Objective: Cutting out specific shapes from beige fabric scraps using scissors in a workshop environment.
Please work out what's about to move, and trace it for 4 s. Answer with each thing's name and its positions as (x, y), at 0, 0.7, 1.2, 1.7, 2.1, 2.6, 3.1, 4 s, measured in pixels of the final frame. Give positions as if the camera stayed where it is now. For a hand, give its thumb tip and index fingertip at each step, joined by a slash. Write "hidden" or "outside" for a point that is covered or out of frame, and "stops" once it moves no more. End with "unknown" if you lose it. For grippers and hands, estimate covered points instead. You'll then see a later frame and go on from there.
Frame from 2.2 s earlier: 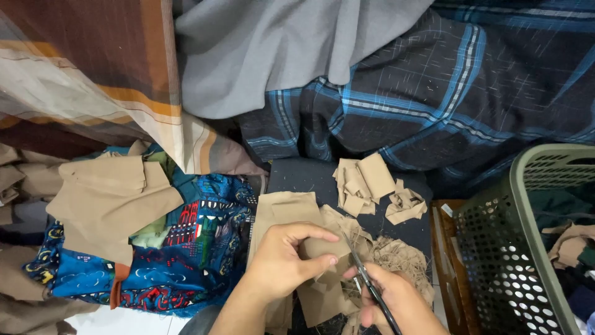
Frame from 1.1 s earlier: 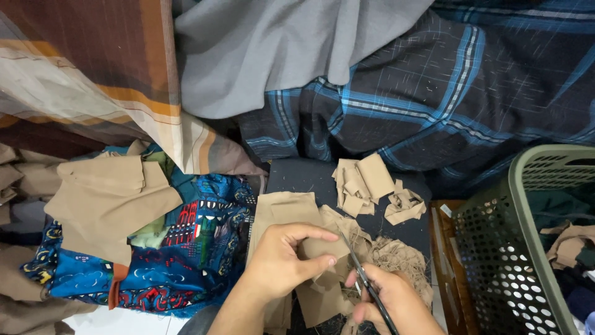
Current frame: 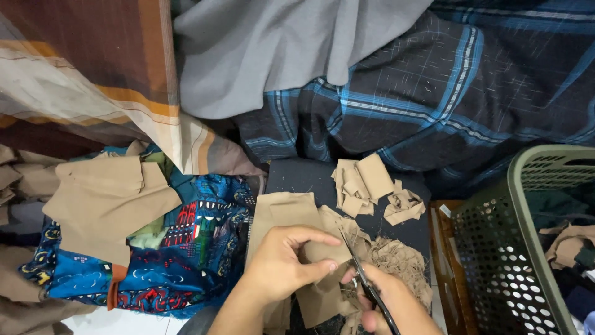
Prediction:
black-handled scissors: (363, 277) (365, 278) (365, 279) (363, 279) (364, 280) (376, 266) (387, 257) (386, 263)
beige fabric piece: (324, 256) (329, 261) (328, 262) (328, 262) (328, 261) (329, 260) (340, 250) (328, 250)
left hand: (336, 264)/(339, 244) (345, 274)/(349, 254) (342, 272)/(348, 253) (343, 273)/(349, 254) (341, 273)/(348, 254) (343, 271)/(348, 254) (338, 252)/(354, 222) (343, 245)/(293, 188)
right hand: (346, 299)/(339, 285) (345, 292)/(339, 281) (347, 295)/(341, 282) (349, 292)/(337, 277) (351, 301)/(344, 283) (371, 287)/(350, 254) (353, 271)/(361, 240) (354, 266)/(362, 245)

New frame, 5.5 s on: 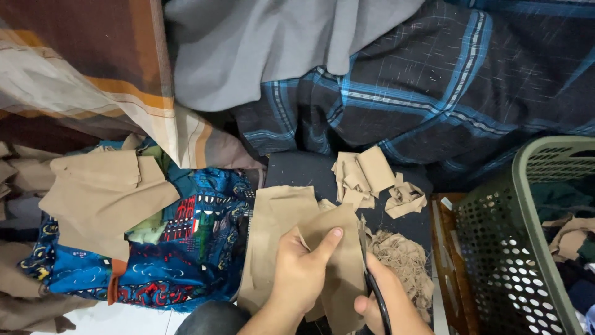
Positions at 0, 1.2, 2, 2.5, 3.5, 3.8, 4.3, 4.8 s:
black-handled scissors: (367, 273) (367, 273) (366, 270) (372, 269) (375, 260) (377, 257) (376, 260) (355, 279)
beige fabric piece: (338, 261) (340, 261) (339, 260) (343, 262) (342, 257) (329, 247) (326, 231) (305, 219)
left hand: (338, 229)/(338, 223) (339, 229)/(342, 227) (339, 229)/(342, 224) (345, 234)/(346, 226) (341, 230)/(345, 227) (308, 205)/(320, 205) (330, 223)/(330, 216) (317, 218)/(317, 200)
right hand: (356, 290)/(336, 237) (355, 284)/(341, 251) (337, 282)/(353, 274) (365, 286)/(339, 237) (362, 284)/(348, 241) (348, 272)/(358, 251) (353, 271)/(350, 241) (352, 251)/(335, 272)

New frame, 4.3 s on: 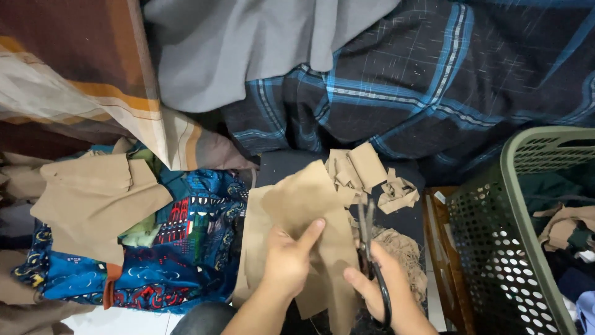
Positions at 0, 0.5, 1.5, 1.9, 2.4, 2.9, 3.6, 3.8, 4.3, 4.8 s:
black-handled scissors: (367, 256) (349, 275) (351, 271) (352, 270) (353, 269) (353, 268) (354, 269) (356, 269) (356, 266) (357, 262)
beige fabric piece: (318, 228) (296, 217) (314, 214) (316, 214) (313, 214) (312, 214) (314, 215) stops
left hand: (321, 220)/(322, 213) (308, 215)/(307, 198) (332, 234)/(320, 223) (334, 237)/(320, 221) (335, 236)/(317, 215) (333, 236)/(319, 218) (333, 234)/(324, 216) stops
right hand: (344, 267)/(342, 237) (345, 248)/(329, 269) (346, 239)/(333, 267) (346, 246)/(333, 265) (344, 247)/(335, 267) (329, 271)/(333, 269) (343, 281)/(336, 279) (350, 285)/(334, 278) (339, 272)/(341, 275) (356, 287)/(346, 275)

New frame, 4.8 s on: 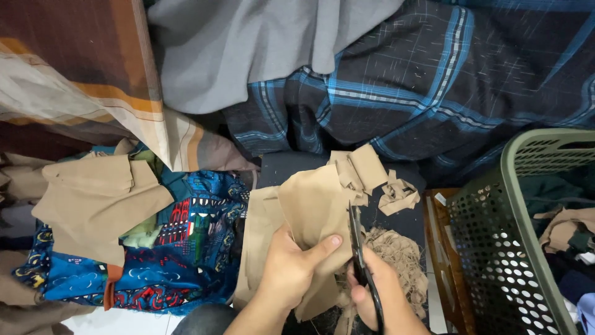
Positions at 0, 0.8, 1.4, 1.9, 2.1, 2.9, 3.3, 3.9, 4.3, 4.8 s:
black-handled scissors: (359, 263) (360, 268) (377, 252) (363, 257) (369, 252) (378, 245) (354, 263) (347, 267) stops
beige fabric piece: (317, 219) (323, 223) (315, 222) (308, 235) (302, 227) (330, 239) (308, 215) (294, 207) stops
left hand: (339, 236)/(329, 218) (343, 240)/(332, 220) (335, 234)/(331, 215) (298, 200)/(306, 205) (317, 216)/(316, 207) (334, 233)/(333, 221) (332, 233)/(321, 231) (321, 238)/(276, 250) (323, 242)/(278, 253) (323, 243)/(281, 254)
right hand: (358, 288)/(348, 276) (342, 267)/(345, 274) (345, 274)/(353, 238) (336, 273)/(338, 251) (340, 262)/(344, 243) (350, 247)/(353, 230) (332, 270)/(342, 274) (336, 273)/(323, 267) (330, 296)/(321, 269) (336, 293)/(328, 271)

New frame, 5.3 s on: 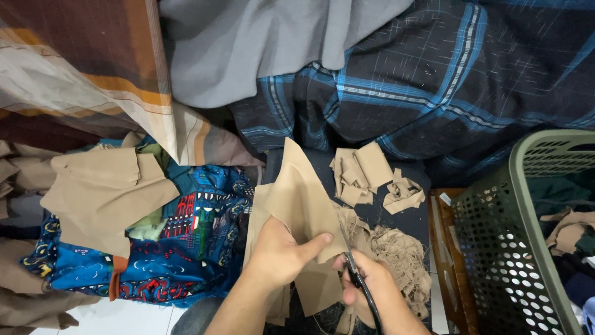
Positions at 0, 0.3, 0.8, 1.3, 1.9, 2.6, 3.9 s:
beige fabric piece: (305, 206) (303, 205) (307, 207) (309, 207) (309, 207) (322, 216) (322, 215)
left hand: (330, 238)/(290, 248) (328, 235)/(318, 239) (334, 237)/(288, 247) (334, 236)/(297, 250) (334, 237)/(289, 249) (344, 246)/(333, 229) (344, 248)/(320, 255)
right hand: (344, 284)/(334, 269) (341, 293)/(337, 270) (339, 279)/(325, 261) (342, 271)/(341, 277) (330, 290)/(334, 268) (352, 253)/(354, 275) (347, 285)/(341, 268)

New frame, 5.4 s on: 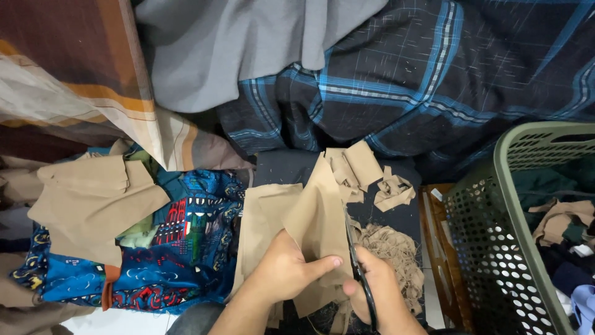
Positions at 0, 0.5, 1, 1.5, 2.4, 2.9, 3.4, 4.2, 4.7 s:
black-handled scissors: (356, 264) (360, 263) (359, 262) (359, 261) (363, 260) (364, 260) (369, 258) stops
beige fabric piece: (319, 223) (327, 228) (326, 228) (326, 230) (333, 235) (333, 235) (337, 241) stops
left hand: (339, 259)/(303, 267) (344, 263)/(333, 235) (346, 263)/(335, 219) (345, 265)/(334, 221) (350, 274)/(339, 222) (349, 275)/(338, 218) (352, 284)/(348, 234) (349, 283)/(343, 240) (347, 287)/(337, 271)
right hand: (340, 281)/(336, 257) (354, 283)/(345, 266) (341, 279)/(343, 261) (347, 287)/(344, 263) (353, 279)/(344, 254) (356, 282)/(343, 245) (367, 278)/(345, 244) (355, 277)/(355, 266) (364, 275)/(351, 261)

